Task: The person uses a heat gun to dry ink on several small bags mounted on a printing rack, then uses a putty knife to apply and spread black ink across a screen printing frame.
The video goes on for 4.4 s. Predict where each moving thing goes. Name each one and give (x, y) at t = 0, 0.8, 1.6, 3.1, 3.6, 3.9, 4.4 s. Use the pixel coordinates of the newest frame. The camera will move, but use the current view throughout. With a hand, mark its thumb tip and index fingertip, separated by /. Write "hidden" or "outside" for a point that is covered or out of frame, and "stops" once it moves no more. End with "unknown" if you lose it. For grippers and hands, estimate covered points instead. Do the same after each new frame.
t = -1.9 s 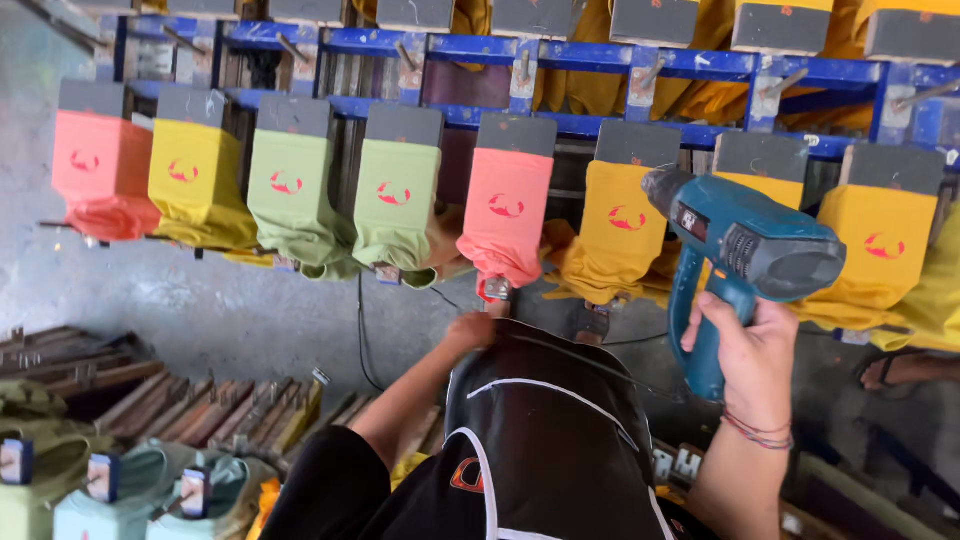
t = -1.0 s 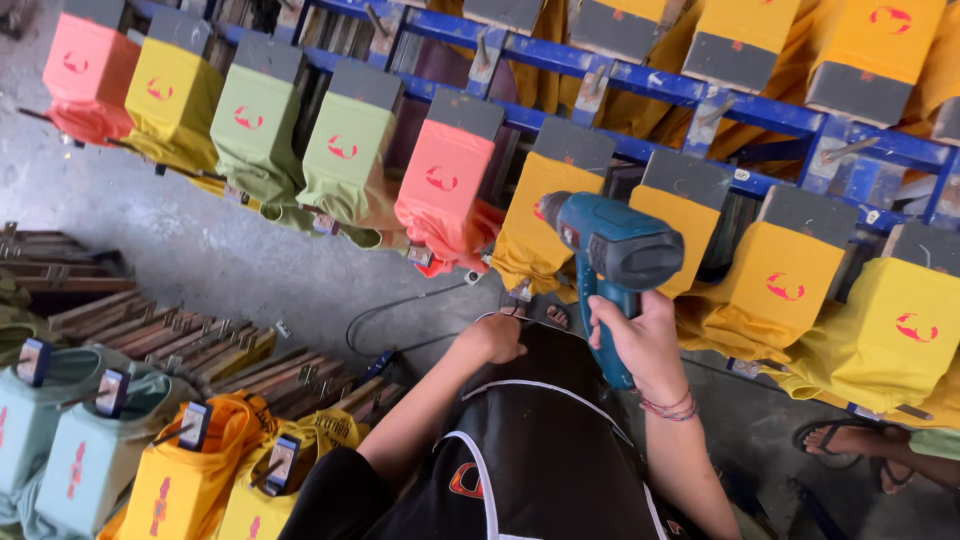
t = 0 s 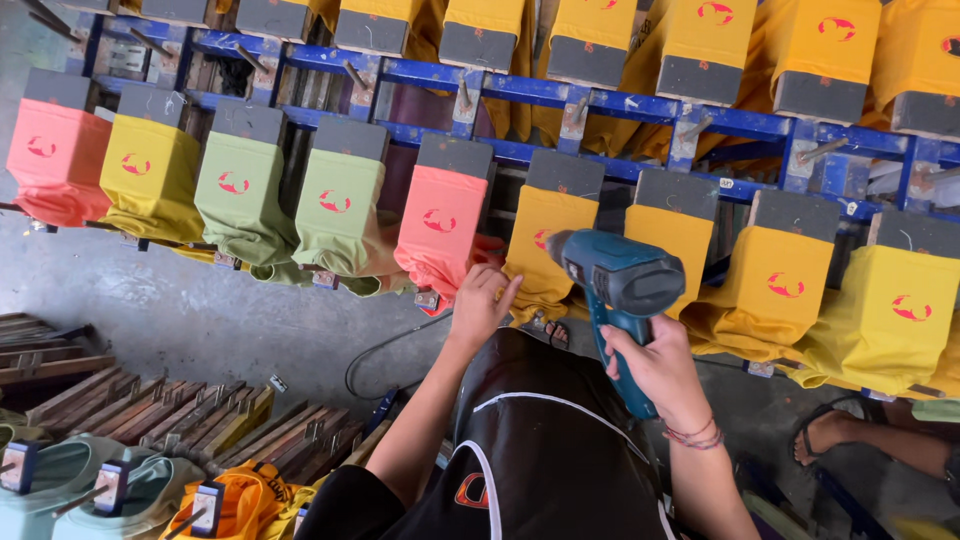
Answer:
teal heat gun: (615, 280) (597, 271) (736, 305) (849, 344) (921, 359) (950, 362) (906, 352)
left hand: (522, 278)/(508, 287) (514, 276)/(516, 270) (558, 261)/(565, 230) (669, 301)/(677, 263) (777, 317)/(765, 300) (777, 331)/(797, 291) (776, 322)/(753, 325)
right hand: (605, 326)/(609, 332) (588, 317)/(589, 323) (708, 353)/(707, 362) (816, 386)/(815, 395) (887, 399)/(892, 415) (906, 394)/(914, 419) (875, 392)/(887, 417)

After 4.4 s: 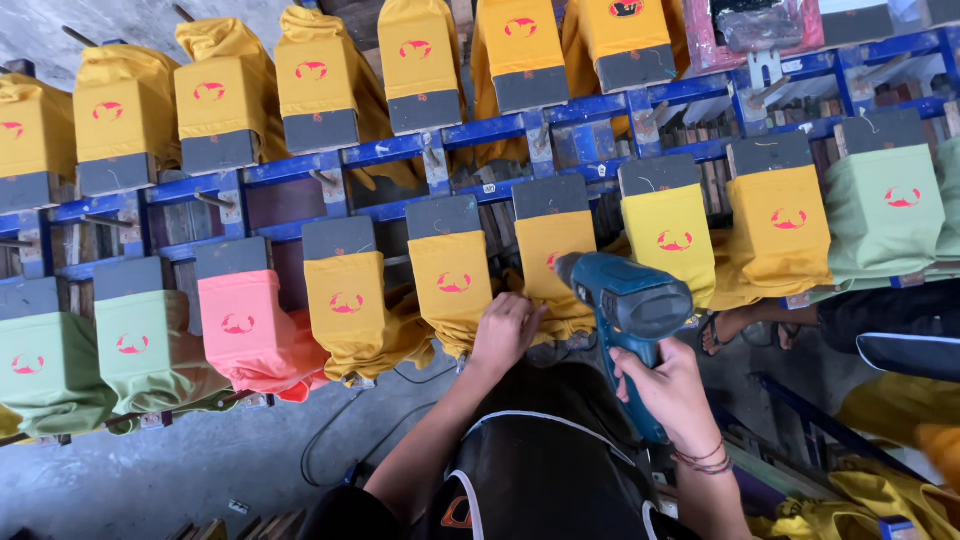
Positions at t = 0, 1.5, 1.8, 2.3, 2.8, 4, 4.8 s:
teal heat gun: (622, 305) (774, 285) (780, 282) (857, 285) (944, 269) (928, 266) outside
left hand: (544, 308)/(528, 318) (658, 297)/(648, 257) (641, 298)/(639, 297) (680, 285)/(688, 246) (777, 258)/(794, 214) (774, 304)/(757, 285) (888, 251)/(893, 205)
right hand: (613, 349)/(626, 369) (769, 332)/(765, 329) (766, 331)/(764, 324) (832, 328)/(831, 329) (907, 307)/(908, 312) (900, 310)/(904, 313) outside

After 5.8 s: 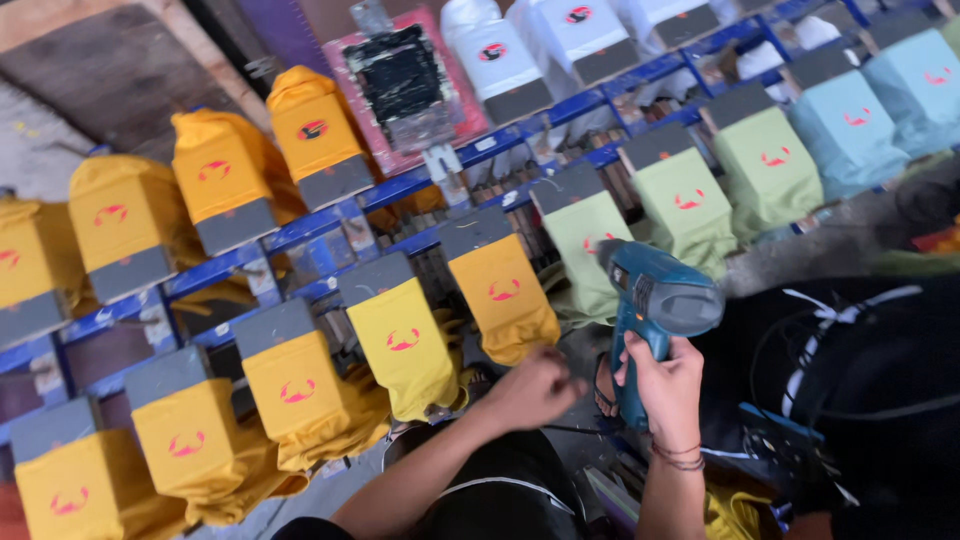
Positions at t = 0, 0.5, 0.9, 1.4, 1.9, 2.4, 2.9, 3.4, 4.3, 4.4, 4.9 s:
teal heat gun: (655, 297) (452, 288) (149, 432) outside outside outside outside outside outside outside outside
left hand: (588, 385)/(551, 402) (435, 462)/(431, 465) outside outside outside outside outside outside outside outside outside
right hand: (629, 334)/(631, 356) (425, 366)/(426, 359) outside outside outside outside outside outside outside outside outside

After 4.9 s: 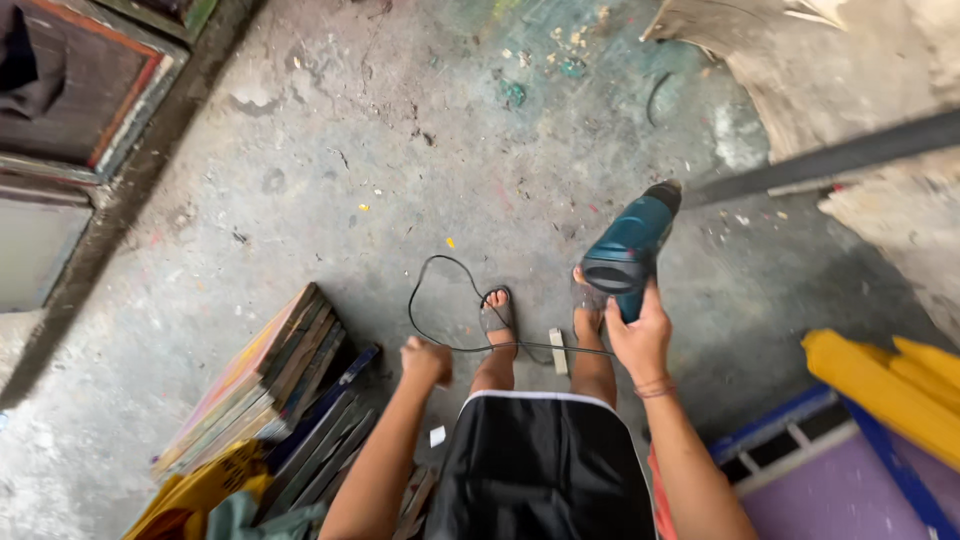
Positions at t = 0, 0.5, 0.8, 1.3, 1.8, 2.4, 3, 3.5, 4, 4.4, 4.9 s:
teal heat gun: (630, 252) (549, 173) (540, 175) (542, 162) (542, 162) hidden hidden hidden hidden hidden hidden
black power cord: (442, 342) (478, 278) (478, 278) (478, 278) (478, 278) hidden hidden hidden hidden hidden hidden
left hand: (451, 353)/(449, 345) (555, 212)/(547, 218) (554, 220)/(541, 221) (559, 298)/(553, 299) (834, 421)/(806, 432) outside outside outside outside outside outside
right hand: (612, 304)/(638, 280) (551, 212)/(556, 183) (543, 213)/(547, 181) (566, 297)/(574, 289) (787, 433)/(802, 418) outside outside outside outside outside outside

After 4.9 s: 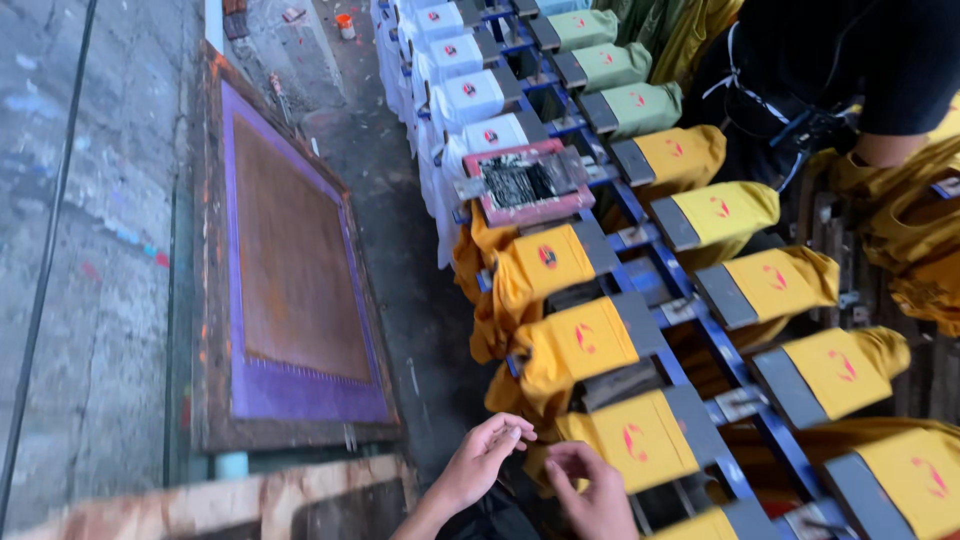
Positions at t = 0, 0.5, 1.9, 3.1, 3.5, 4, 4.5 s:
small red screen printing frame: (525, 183) (525, 183) (530, 194) (583, 331) (577, 317) (631, 417) (610, 345)
flat gray putty knife: (562, 171) (562, 171) (546, 218) (591, 382) (591, 372) (658, 498) (648, 388)
left hand: (518, 429)/(531, 432) (477, 227)/(485, 227) (523, 148)/(527, 156) (553, 251)/(574, 263) (552, 247)/(568, 248) (596, 348)/(608, 330) (593, 301)/(589, 283)
right hand: (549, 463)/(548, 452) (549, 212)/(558, 211) (542, 222)/(547, 229) (587, 397)/(588, 409) (588, 379)/(590, 391) (651, 504)/(657, 517) (637, 389)/(637, 398)

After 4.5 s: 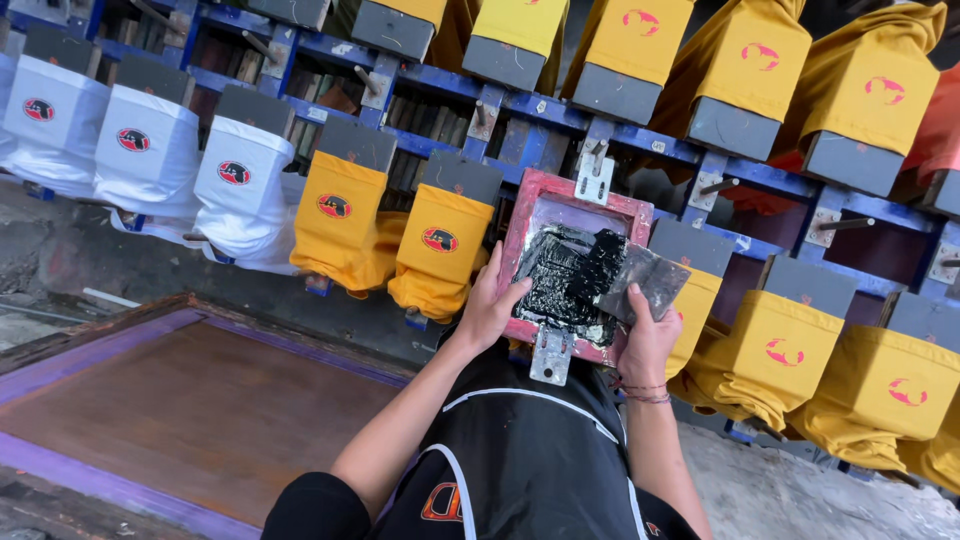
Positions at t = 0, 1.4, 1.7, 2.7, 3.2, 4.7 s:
small red screen printing frame: (573, 270) (564, 244) (559, 240) stops
flat gray putty knife: (643, 285) (641, 254) (587, 228) (546, 241) (566, 270) (543, 299)
left hand: (533, 278)/(499, 237) (527, 273)/(495, 221) (523, 267)/(497, 216) (492, 258)/(493, 227) (492, 267)/(490, 237) (525, 310)/(488, 232)
right hand: (631, 284)/(637, 291) (627, 266)/(641, 270) (594, 254)/(609, 245) (560, 267)/(564, 248) (594, 272)/(573, 268) (536, 333)/(609, 257)

